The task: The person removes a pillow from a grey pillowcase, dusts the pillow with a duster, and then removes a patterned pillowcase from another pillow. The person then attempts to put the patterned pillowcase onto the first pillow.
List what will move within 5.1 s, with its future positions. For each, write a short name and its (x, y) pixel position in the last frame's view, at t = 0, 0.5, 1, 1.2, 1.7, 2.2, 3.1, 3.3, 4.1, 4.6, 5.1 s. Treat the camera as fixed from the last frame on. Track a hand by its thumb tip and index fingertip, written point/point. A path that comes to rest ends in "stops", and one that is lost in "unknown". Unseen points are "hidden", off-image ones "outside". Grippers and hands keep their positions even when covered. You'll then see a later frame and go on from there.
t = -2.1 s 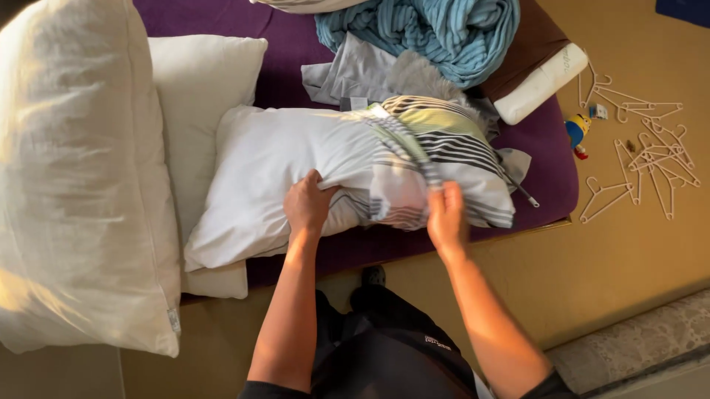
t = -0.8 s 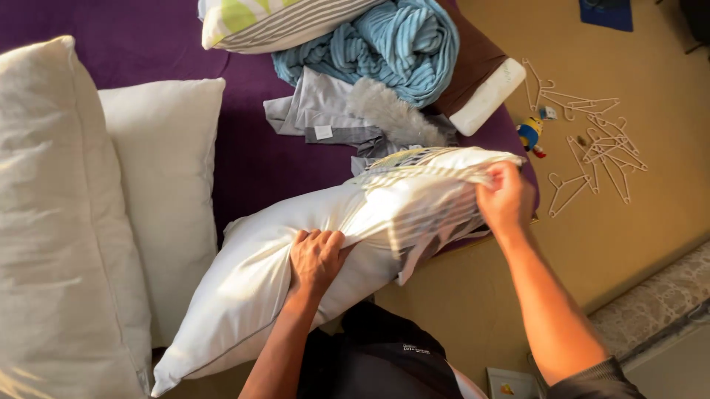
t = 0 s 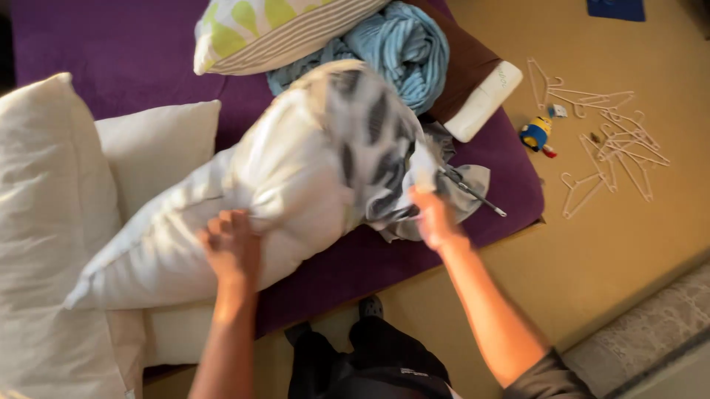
white pillow with grey piping: (246, 211) (298, 241) (305, 238) (311, 234) (253, 220) (254, 171) outside outside (255, 61) (100, 10) (114, 47)
green, grey and black patterned pillowcase: (383, 150) (453, 177) (549, 215) (475, 221) (456, 140) (334, 149) (203, 57) (207, 100) (240, 155) (190, 102) (251, 141)
large cream pillow: (55, 238) (55, 238) (55, 238) (55, 238) (55, 238) (55, 238) (25, 235) outside outside outside (75, 257)
pillow in patterned and striped case: (277, 31) (277, 31) (277, 31) (277, 31) (277, 31) (277, 31) outside outside stops
left hand: (254, 227)/(239, 220) (336, 292)/(300, 250) (319, 288)/(315, 275) (318, 272)/(312, 255) (220, 246)/(211, 245) (152, 125)/(154, 118) (169, 272)/(130, 274) (146, 246)/(108, 248) (46, 119)/(103, 125) outside (135, 269)/(114, 273)

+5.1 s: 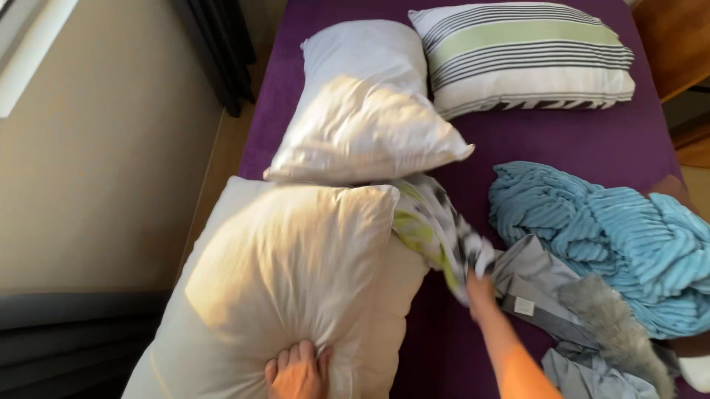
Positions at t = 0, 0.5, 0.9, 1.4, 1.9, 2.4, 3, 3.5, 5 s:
green, grey and black patterned pillowcase: (442, 233) (499, 315) (554, 383) outside outside outside outside outside outside
large cream pillow: (277, 305) (297, 313) (340, 341) stops
left hand: (328, 354)/(308, 347) (358, 366)/(352, 383) outside outside outside outside outside (523, 395)/(516, 393) outside
right hand: (469, 267)/(469, 275) (586, 368)/(568, 352) outside outside outside outside outside outside outside

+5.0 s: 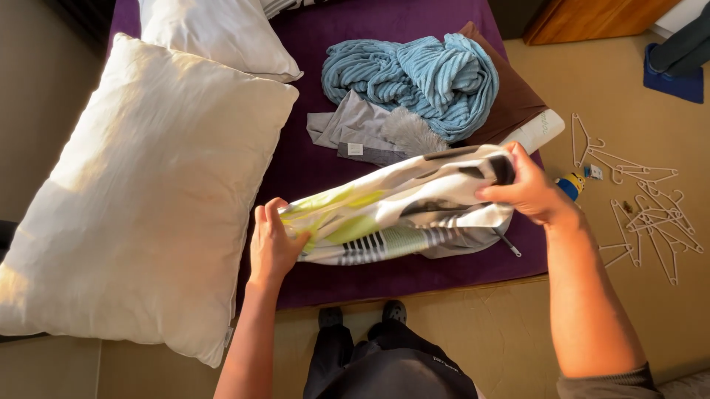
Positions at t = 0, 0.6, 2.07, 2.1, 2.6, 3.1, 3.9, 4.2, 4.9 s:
green, grey and black patterned pillowcase: (399, 208) (390, 211) (396, 217) (395, 217) (356, 83) (369, 275) (300, 183) (318, 217) (348, 206)
left hand: (311, 235)/(282, 208) (264, 222)/(268, 210) (293, 269)/(295, 244) (293, 268)/(298, 241) (166, 111)/(153, 82) (323, 396)/(324, 385) (353, 313)/(354, 304) (346, 357)/(361, 345) (337, 346)/(365, 334)
right hand: (493, 186)/(496, 160) (514, 174)/(500, 166) (493, 189)/(496, 181) (490, 194)/(493, 184) (483, 123)/(479, 117) (472, 358)/(463, 361) (344, 250)/(359, 213) (351, 293)/(337, 257) (388, 289)/(414, 256)

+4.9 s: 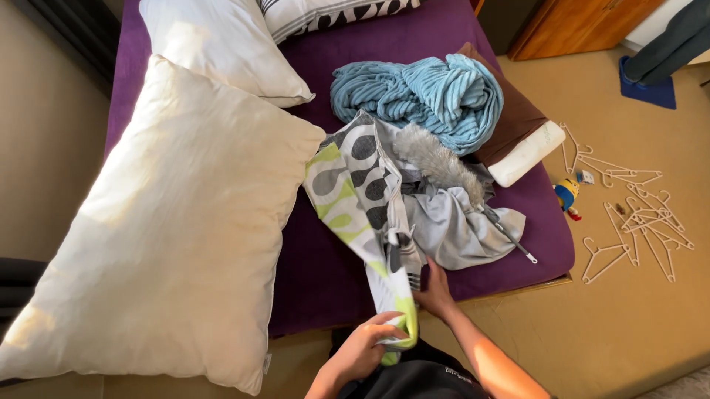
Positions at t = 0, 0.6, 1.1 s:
green, grey and black patterned pillowcase: (366, 211) (369, 224) (371, 159)
left hand: (373, 348)/(400, 333) (306, 320)/(308, 297) (328, 264)/(325, 239)
right hand: (408, 290)/(430, 256) (471, 237)/(457, 236) (489, 241)/(488, 238)

